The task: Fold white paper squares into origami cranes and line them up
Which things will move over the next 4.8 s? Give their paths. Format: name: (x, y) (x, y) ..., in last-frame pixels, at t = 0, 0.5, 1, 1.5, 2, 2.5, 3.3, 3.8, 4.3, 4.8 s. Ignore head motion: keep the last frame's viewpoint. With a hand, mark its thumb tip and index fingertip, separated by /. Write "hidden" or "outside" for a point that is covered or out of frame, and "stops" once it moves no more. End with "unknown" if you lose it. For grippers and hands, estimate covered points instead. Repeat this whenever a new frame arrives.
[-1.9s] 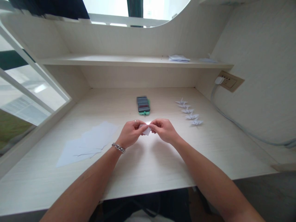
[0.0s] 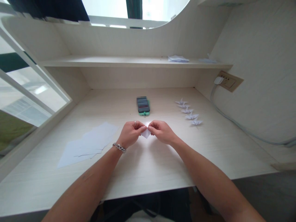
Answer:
partly folded white paper: (147, 131) (146, 130) (147, 133) (139, 127) (145, 129) (145, 127) (153, 129) (151, 131) (152, 130) (151, 129)
left hand: (148, 127)/(146, 130) (147, 125)/(145, 128) (148, 128)/(147, 132) (140, 121)/(138, 124) (144, 123)/(143, 125) (145, 122)/(144, 125) (148, 129)/(148, 131) (151, 128)/(149, 133) (151, 130)/(150, 134) (151, 131)/(148, 136)
right hand: (148, 128)/(149, 130) (148, 127)/(149, 130) (149, 129)/(150, 133) (154, 126)/(153, 128) (152, 127)/(152, 129) (149, 123)/(150, 125) (153, 123)/(155, 125) (151, 124)/(153, 127) (150, 126)/(152, 128) (148, 127)/(150, 122)

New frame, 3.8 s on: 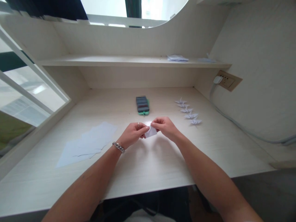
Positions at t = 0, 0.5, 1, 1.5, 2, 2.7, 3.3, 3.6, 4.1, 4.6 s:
left hand: (150, 128)/(148, 132) (150, 130)/(150, 133) (151, 131)/(148, 135) (148, 126)/(146, 128) (147, 127)/(145, 126) (147, 129)/(146, 127) (144, 127)/(143, 126) (145, 130)/(145, 128) (145, 127)/(145, 125) (147, 127)/(144, 122)
right hand: (151, 124)/(152, 126) (149, 125)/(151, 128) (147, 127)/(149, 122) (146, 130)/(148, 123) (146, 130)/(147, 127) (147, 129)/(146, 127) (148, 130)/(145, 125) (149, 125)/(146, 128) (146, 129)/(146, 127) (146, 128)/(147, 127)

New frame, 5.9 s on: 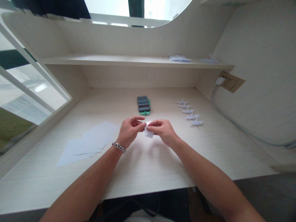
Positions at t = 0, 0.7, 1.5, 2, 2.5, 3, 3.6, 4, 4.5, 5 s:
partly folded white paper: (149, 131) (150, 126) (151, 129) (152, 131) (149, 127) (149, 130) (148, 130) (148, 130) (146, 128) (144, 126)
left hand: (148, 124)/(145, 120) (153, 127)/(149, 132) (152, 132)/(149, 136) (152, 133)/(150, 138) (152, 129)/(149, 134) (150, 127)/(148, 129) (149, 124)/(147, 126) (150, 125)/(148, 128) (150, 124)/(148, 128) (147, 122)/(145, 126)
right hand: (147, 128)/(148, 127) (149, 124)/(153, 123) (149, 123)/(150, 124) (151, 122)/(151, 125) (149, 124)/(150, 127) (148, 128)/(149, 130) (146, 128)/(149, 131) (147, 127)/(149, 131) (148, 126)/(149, 130) (150, 123)/(150, 127)

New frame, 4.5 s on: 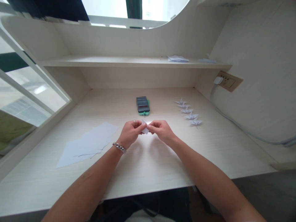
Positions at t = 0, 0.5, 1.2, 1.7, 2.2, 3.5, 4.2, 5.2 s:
partly folded white paper: (145, 128) (144, 126) (144, 127) (144, 129) (145, 130) (136, 125) (141, 125) (150, 124)
left hand: (149, 125)/(147, 129) (146, 123)/(144, 126) (148, 123)/(145, 127) (146, 123)/(144, 126) (147, 122)/(145, 127) (139, 118)/(136, 121) (139, 117)/(137, 119) (148, 126)/(146, 129)

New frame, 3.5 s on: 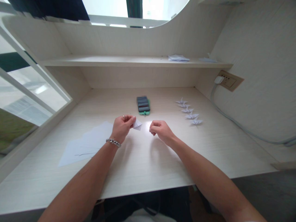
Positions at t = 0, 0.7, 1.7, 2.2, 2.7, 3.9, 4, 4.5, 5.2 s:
partly folded white paper: (137, 125) (141, 124) (151, 123) (152, 125) (152, 124) (147, 126) (146, 126) (147, 127) (147, 121)
left hand: (139, 117)/(136, 120) (140, 116)/(138, 118) (148, 125)/(146, 128) (148, 127)/(147, 131) (147, 125)/(147, 129) (144, 120)/(143, 123) (144, 121)/(143, 123) (145, 121)/(144, 124) (149, 126)/(144, 116)
right hand: (151, 129)/(151, 132) (147, 125)/(148, 128) (148, 122)/(150, 126) (148, 123)/(150, 127) (151, 121)/(154, 126) (146, 126)/(147, 130) (147, 126)/(147, 129) (148, 126)/(147, 126) (150, 124)/(148, 119)

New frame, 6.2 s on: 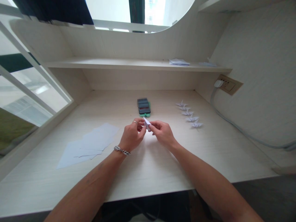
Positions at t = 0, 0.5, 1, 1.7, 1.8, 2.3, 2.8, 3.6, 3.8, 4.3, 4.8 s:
left hand: (147, 128)/(145, 122) (146, 127)/(147, 121) (149, 128)/(149, 125) (148, 125)/(148, 121) (148, 124)/(148, 122) (147, 123)/(146, 123) (147, 127)/(147, 126) (149, 128)/(148, 120) (151, 133)/(152, 121) (149, 130)/(146, 125) (146, 122)/(146, 126)
right hand: (149, 125)/(147, 124) (149, 126)/(148, 126) (151, 123)/(152, 126) (152, 124)/(150, 127) (152, 124)/(150, 127) (152, 124)/(149, 124) (150, 125)/(148, 124) (153, 121)/(152, 121) (151, 123)/(152, 123) (150, 125)/(148, 124) (149, 126)/(149, 126)

